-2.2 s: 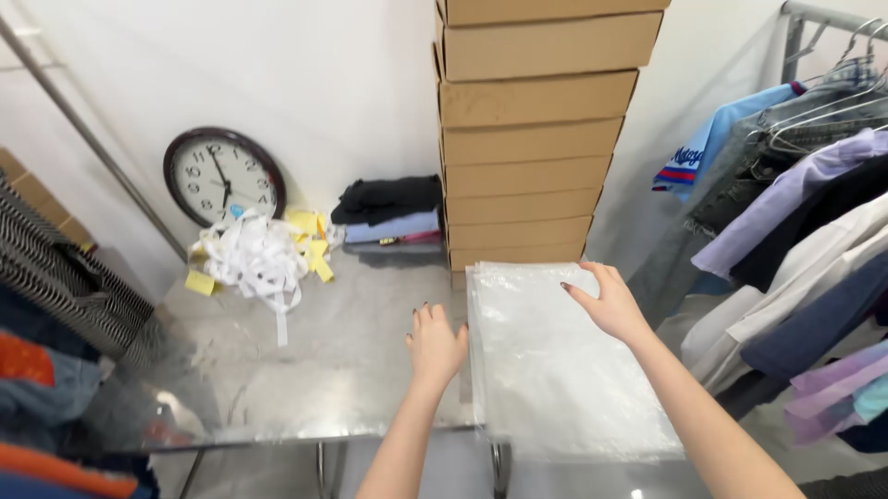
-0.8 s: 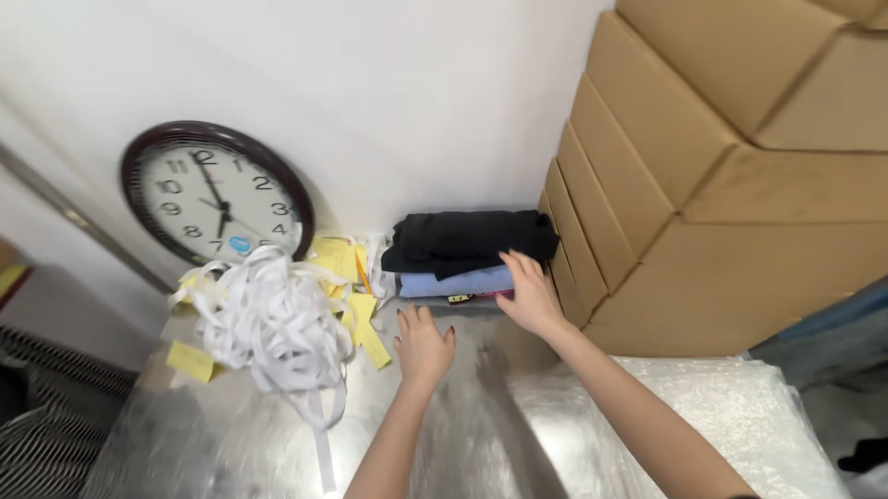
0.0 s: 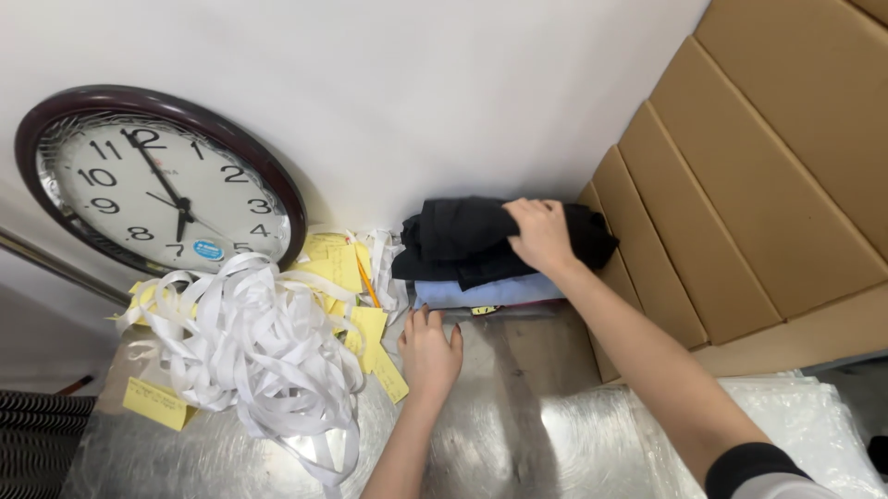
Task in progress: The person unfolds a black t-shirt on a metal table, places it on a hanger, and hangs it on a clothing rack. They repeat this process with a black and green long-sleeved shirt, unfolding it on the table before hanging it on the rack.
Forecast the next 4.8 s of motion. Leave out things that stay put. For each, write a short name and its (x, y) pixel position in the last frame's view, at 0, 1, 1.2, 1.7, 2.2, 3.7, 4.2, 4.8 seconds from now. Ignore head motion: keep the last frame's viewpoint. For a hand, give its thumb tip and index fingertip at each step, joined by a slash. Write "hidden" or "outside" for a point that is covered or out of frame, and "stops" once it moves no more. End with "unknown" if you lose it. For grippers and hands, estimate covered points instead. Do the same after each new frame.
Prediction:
black t-shirt with camo logo: (499, 229) outside (588, 489) outside outside outside outside outside
left hand: (456, 331)/(444, 320) outside outside outside outside outside outside/(407, 486) outside/(405, 487)
right hand: (511, 236)/(504, 211) (540, 476)/(543, 463) (564, 480)/(582, 461) outside/(568, 493) outside outside/(580, 467) outside/(622, 448) outside/(627, 447)

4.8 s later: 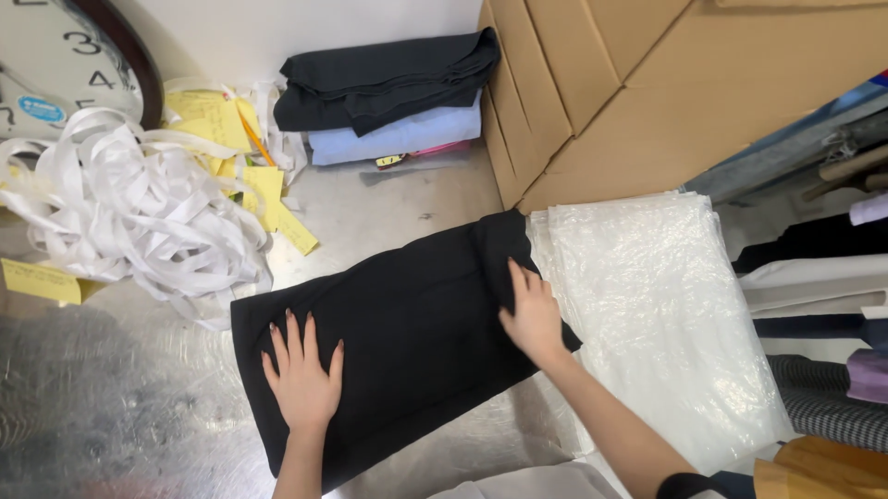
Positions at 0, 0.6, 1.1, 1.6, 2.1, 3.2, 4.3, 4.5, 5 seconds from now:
black t-shirt with camo logo: (405, 347) (418, 348) (429, 336) (454, 320) (466, 305) (491, 301) (499, 311) (482, 319) (499, 329)
left hand: (339, 345)/(309, 316) (330, 342)/(301, 315) (372, 328)/(343, 300) (414, 313)/(385, 283) (438, 306)/(413, 275) (440, 303)/(417, 273) (441, 311)/(419, 278) (424, 333)/(397, 298) (299, 436)/(245, 453)
right hand: (504, 309)/(512, 260) (599, 300)/(636, 277) (621, 287)/(622, 285) (608, 291)/(631, 272) (704, 265)/(703, 265) (677, 379)/(684, 383) (603, 321)/(627, 293) (644, 340)/(674, 320) (674, 317)/(709, 323)

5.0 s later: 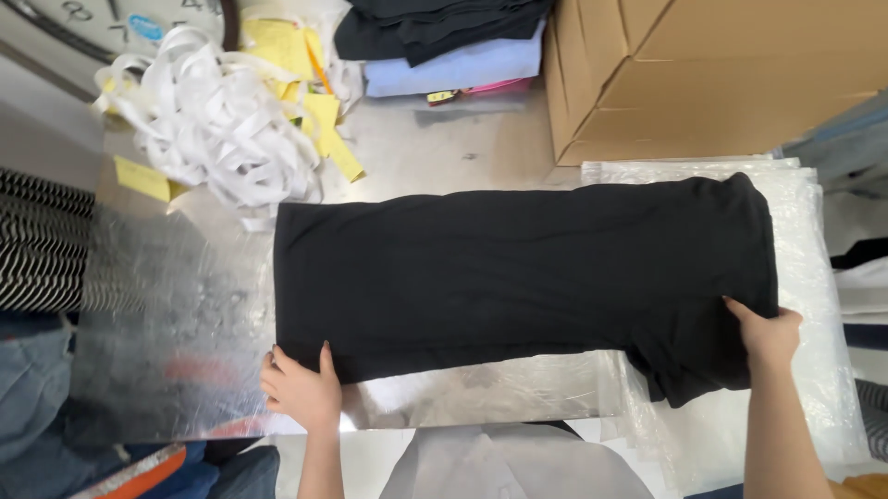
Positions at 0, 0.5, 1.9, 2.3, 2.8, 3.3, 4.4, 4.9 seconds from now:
black t-shirt with camo logo: (524, 280) (521, 292) (466, 365) (463, 364) (460, 358) (460, 356) (476, 258) (479, 274)
left hand: (323, 346)/(277, 350) (311, 356)/(314, 368) (383, 433)/(389, 397) (375, 420)/(382, 402) (356, 383)/(355, 387) (343, 304)/(336, 307) (515, 310)/(508, 269) (510, 315)/(507, 276)
right hand: (729, 298)/(775, 312) (734, 302)/(748, 309) (775, 428)/(762, 438) (759, 424)/(750, 423) (744, 457)/(749, 485) (819, 373)/(850, 424) (628, 394)/(652, 379) (671, 418)/(690, 438)

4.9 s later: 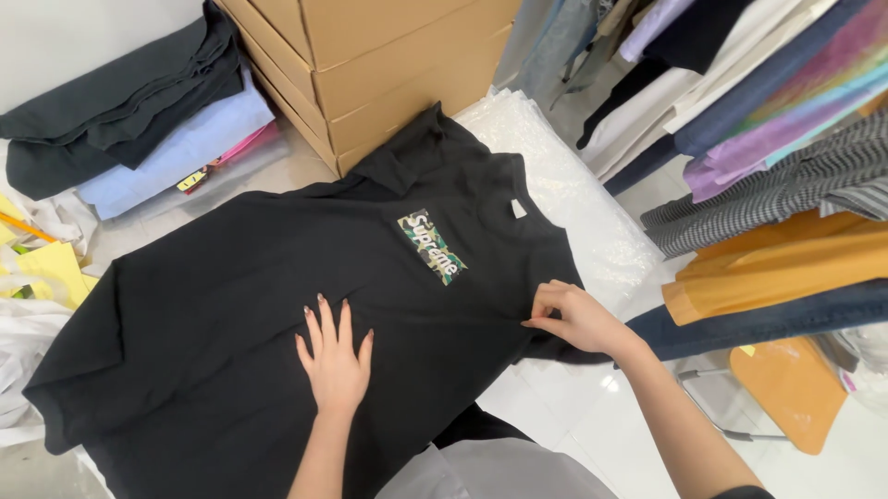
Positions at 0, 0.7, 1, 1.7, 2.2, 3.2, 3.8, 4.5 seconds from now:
black t-shirt with camo logo: (312, 319) (352, 292) (379, 270) (418, 265) (382, 274) outside outside outside
left hand: (369, 334)/(345, 302) (462, 216)/(459, 186) (466, 191)/(451, 165) (498, 174)/(503, 172) (450, 195)/(449, 183) outside outside outside
right hand: (526, 324)/(544, 329) (473, 235)/(482, 200) (548, 267)/(563, 241) (551, 251)/(552, 256) (538, 235)/(546, 235) outside outside outside

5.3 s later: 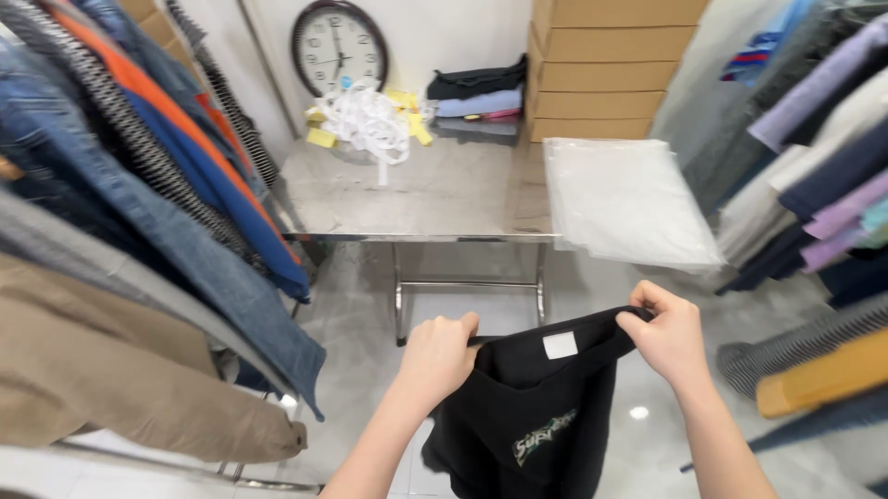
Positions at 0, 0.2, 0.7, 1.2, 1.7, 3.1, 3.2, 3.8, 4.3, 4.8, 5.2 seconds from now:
black t-shirt with camo logo: (527, 416) (532, 425) (657, 389) (783, 386) (848, 304) (819, 241) (823, 239) (811, 217) (805, 227) (808, 254) (835, 262)
left hand: (471, 345)/(465, 342) (505, 359)/(479, 360) (611, 336)/(576, 336) (746, 299)/(719, 305) (808, 254)/(806, 255) (808, 230)/(798, 229) (807, 227)/(800, 227) (823, 192)/(817, 197) (834, 193)/(821, 197) (853, 205)/(831, 206) (859, 214)/(848, 217)
right hand: (629, 318)/(634, 320) (656, 344)/(675, 344) (797, 379)/(830, 384) outside outside outside outside outside outside outside outside

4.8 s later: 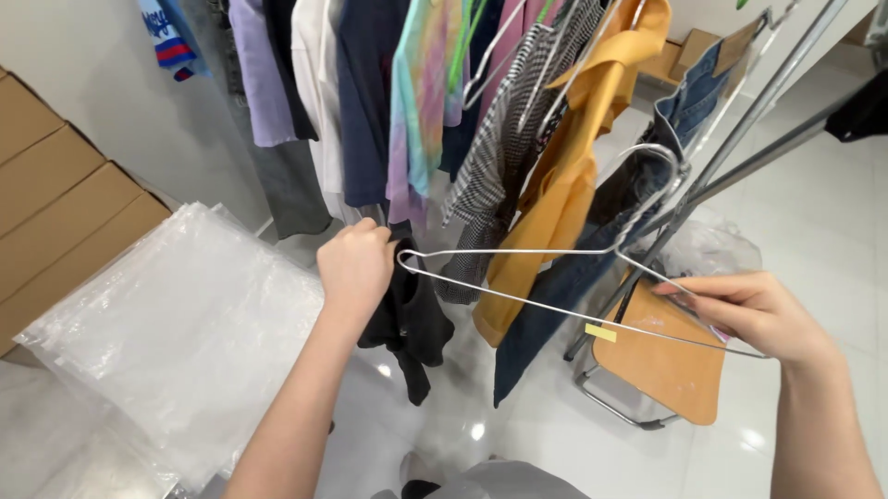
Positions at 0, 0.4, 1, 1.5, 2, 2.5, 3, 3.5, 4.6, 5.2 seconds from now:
black t-shirt with camo logo: (407, 326) (430, 314) (473, 326) (484, 357) (472, 354) (454, 363) (431, 368) (458, 373) (489, 373) (533, 395)
silver wire hanger: (590, 277) (575, 275) (516, 285) (531, 298) (502, 273) (503, 282) (446, 310) (426, 323) (481, 318) (555, 341)
left hand: (392, 241)/(379, 257) (403, 245)/(399, 261) (501, 268)/(493, 267) (541, 277)/(531, 298) (503, 259)/(482, 275) (504, 263)/(480, 294) (440, 295)/(421, 322) (416, 318)/(411, 326) (481, 313)/(477, 322) (457, 321)/(442, 322)
right hand: (691, 301)/(659, 292) (665, 291)/(635, 287) (596, 306)/(578, 295) (597, 311)/(584, 300) (617, 333)/(609, 324) (506, 301)/(514, 281) (556, 309)/(555, 294) (589, 287)/(588, 298) (565, 307)/(571, 277) (639, 367)/(693, 378)

